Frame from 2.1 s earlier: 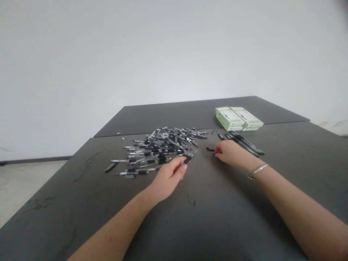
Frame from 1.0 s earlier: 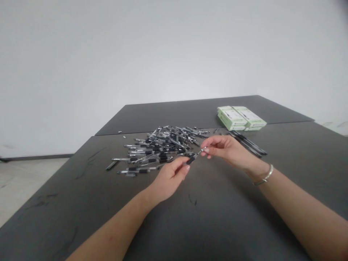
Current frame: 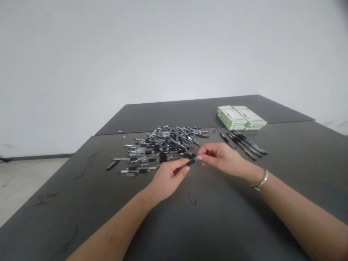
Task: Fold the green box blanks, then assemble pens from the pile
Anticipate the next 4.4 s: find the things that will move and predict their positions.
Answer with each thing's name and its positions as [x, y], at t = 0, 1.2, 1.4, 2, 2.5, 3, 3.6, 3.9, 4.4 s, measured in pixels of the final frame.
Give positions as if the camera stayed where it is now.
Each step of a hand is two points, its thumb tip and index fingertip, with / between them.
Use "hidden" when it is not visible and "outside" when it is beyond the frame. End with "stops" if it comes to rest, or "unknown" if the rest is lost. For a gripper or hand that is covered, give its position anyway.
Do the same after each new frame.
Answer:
clear pen barrel with black grip: [189, 164] [189, 165] [189, 165] [188, 166] [188, 162] [187, 157] [188, 156] [189, 158] [190, 159]
silver pen tip: [197, 157] [197, 160] [197, 160] [197, 162] [198, 157] [197, 149] [200, 149] [201, 152] [201, 155]
clear pen cap with black clip: hidden hidden hidden hidden hidden [225, 158] [210, 151] [212, 149] [210, 152]
left hand: [188, 169]/[193, 161] [188, 169]/[192, 162] [189, 170]/[193, 162] [187, 170]/[192, 163] [186, 167]/[191, 160] [183, 164]/[188, 155] [183, 162]/[187, 157] [184, 163]/[187, 159] [185, 164]/[189, 161]
right hand: [197, 158]/[199, 161] [196, 160]/[203, 169] [197, 159]/[203, 169] [196, 163]/[206, 170] [210, 151]/[213, 156] [231, 158]/[229, 157] [212, 154]/[210, 155] [209, 153]/[205, 151] [208, 156]/[202, 154]

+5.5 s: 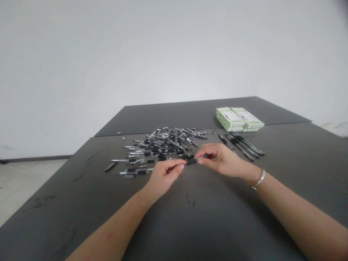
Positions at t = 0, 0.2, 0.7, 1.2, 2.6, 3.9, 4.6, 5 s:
clear pen barrel with black grip: [189, 162] [191, 158] [196, 148] [215, 136] [223, 140] [226, 148] stops
clear pen cap with black clip: [202, 158] [204, 154] [208, 143] [224, 125] hidden hidden hidden hidden
left hand: [183, 166]/[187, 165] [178, 158]/[183, 164] [179, 160]/[183, 157] [178, 161]/[182, 157] [173, 161]/[176, 158] [175, 158]/[178, 158] [170, 152]/[172, 151] [166, 155]/[165, 154]
right hand: [198, 161]/[196, 161] [200, 157]/[198, 157] [201, 149]/[198, 146] [215, 131]/[216, 137] [222, 143]/[227, 144] [198, 159]/[195, 159] [202, 147]/[199, 146] [193, 145]/[190, 146]

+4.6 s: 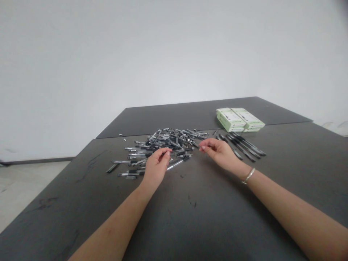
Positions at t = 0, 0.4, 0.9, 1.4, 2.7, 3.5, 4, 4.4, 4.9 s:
clear pen barrel with black grip: [175, 152] [175, 154] [182, 159] [183, 165] [176, 166] [167, 157] [158, 150] [160, 151] [174, 154]
thin ink refill: hidden hidden hidden [195, 137] [197, 147] [187, 155] [189, 162] [188, 161] [192, 161]
left hand: [171, 153]/[173, 152] [167, 156]/[166, 155] [175, 155]/[177, 153] [176, 157]/[179, 155] [166, 150]/[169, 149] [156, 145]/[160, 146] [149, 145]/[152, 145] [148, 144]/[152, 145] [160, 145]/[163, 146]
right hand: [203, 148]/[200, 147] [194, 146]/[191, 147] [191, 145]/[190, 148] [198, 137]/[196, 138] [202, 148]/[204, 150] [198, 164]/[196, 170] [200, 168]/[198, 174] [201, 169]/[199, 175] [198, 168]/[194, 169]

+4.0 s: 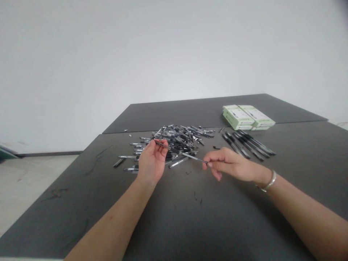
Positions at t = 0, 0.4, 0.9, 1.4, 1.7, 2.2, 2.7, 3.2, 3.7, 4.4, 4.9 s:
clear pen barrel with black grip: [164, 146] [166, 147] [181, 151] [177, 148] [177, 147] [179, 148] [178, 149] [180, 150] [182, 150] [185, 150] [186, 149]
thin ink refill: [196, 159] [195, 158] [198, 158] [199, 148] hidden hidden hidden hidden hidden hidden hidden
silver pen tip: hidden hidden hidden hidden hidden hidden hidden hidden [202, 143] [206, 142] [209, 142]
left hand: [155, 141]/[158, 141] [154, 140]/[158, 141] [166, 141]/[169, 142] [169, 145]/[169, 147] [169, 148]/[169, 146] [171, 152]/[174, 147] [171, 152]/[175, 147] [172, 152]/[175, 148] [175, 154]/[179, 150] stops
right hand: [207, 165]/[204, 172] [208, 166]/[206, 172] [205, 165]/[200, 166] [209, 148]/[204, 147] [222, 132]/[213, 135] [204, 144]/[201, 143] [198, 142]/[198, 143] [196, 141]/[196, 142] [205, 145]/[204, 148] [211, 139]/[209, 138] [210, 144]/[208, 141]

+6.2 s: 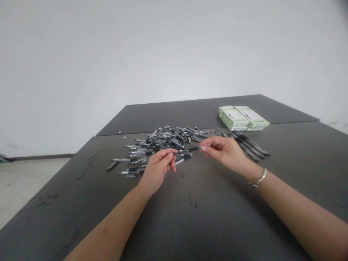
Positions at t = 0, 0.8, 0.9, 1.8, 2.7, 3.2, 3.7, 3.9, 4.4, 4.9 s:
clear pen barrel with black grip: [184, 152] [184, 152] [184, 152] [184, 153] [184, 154] [182, 152] [173, 146] [172, 147] [171, 146] [174, 147]
left hand: [175, 155]/[178, 152] [174, 155]/[178, 152] [175, 155]/[178, 152] [173, 156]/[179, 154] [175, 155]/[179, 154] [174, 154]/[177, 153] [167, 147]/[169, 147] stops
right hand: [201, 149]/[201, 148] [201, 149]/[202, 153] [201, 147]/[203, 157] [201, 151]/[202, 156] [201, 151]/[204, 158] [200, 148]/[202, 157] [199, 154]/[193, 153] [191, 152]/[185, 153] [184, 150]/[184, 150] [215, 152]/[213, 150]

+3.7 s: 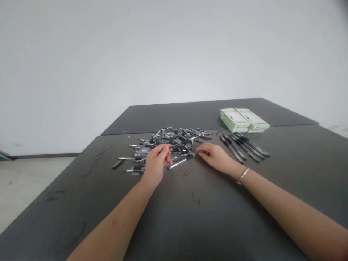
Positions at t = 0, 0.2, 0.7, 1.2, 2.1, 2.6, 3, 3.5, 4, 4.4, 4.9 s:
clear pen barrel with black grip: [177, 146] [176, 146] [175, 145] [178, 146] [175, 145] [175, 145] [177, 146] [185, 150] stops
pen cap with black clip: hidden hidden [219, 152] [214, 150] [205, 147] stops
clear pen cap with black clip: hidden hidden hidden hidden hidden [198, 140] [205, 142] [210, 147] [216, 146] [213, 146] [212, 148]
left hand: [172, 146]/[173, 147] [170, 146]/[172, 146] [170, 146]/[172, 146] [172, 147]/[174, 148] [170, 146]/[171, 147] [170, 146]/[172, 146] [171, 147]/[174, 148] [176, 151]/[179, 151] stops
right hand: [202, 154]/[195, 153] [194, 152]/[188, 153] [187, 150]/[186, 150] [217, 153]/[215, 150] [207, 142]/[204, 143] [199, 141]/[199, 142] [204, 145]/[203, 144] [213, 150]/[208, 147] [214, 146]/[214, 146] [216, 148]/[210, 145] [214, 150]/[207, 146]

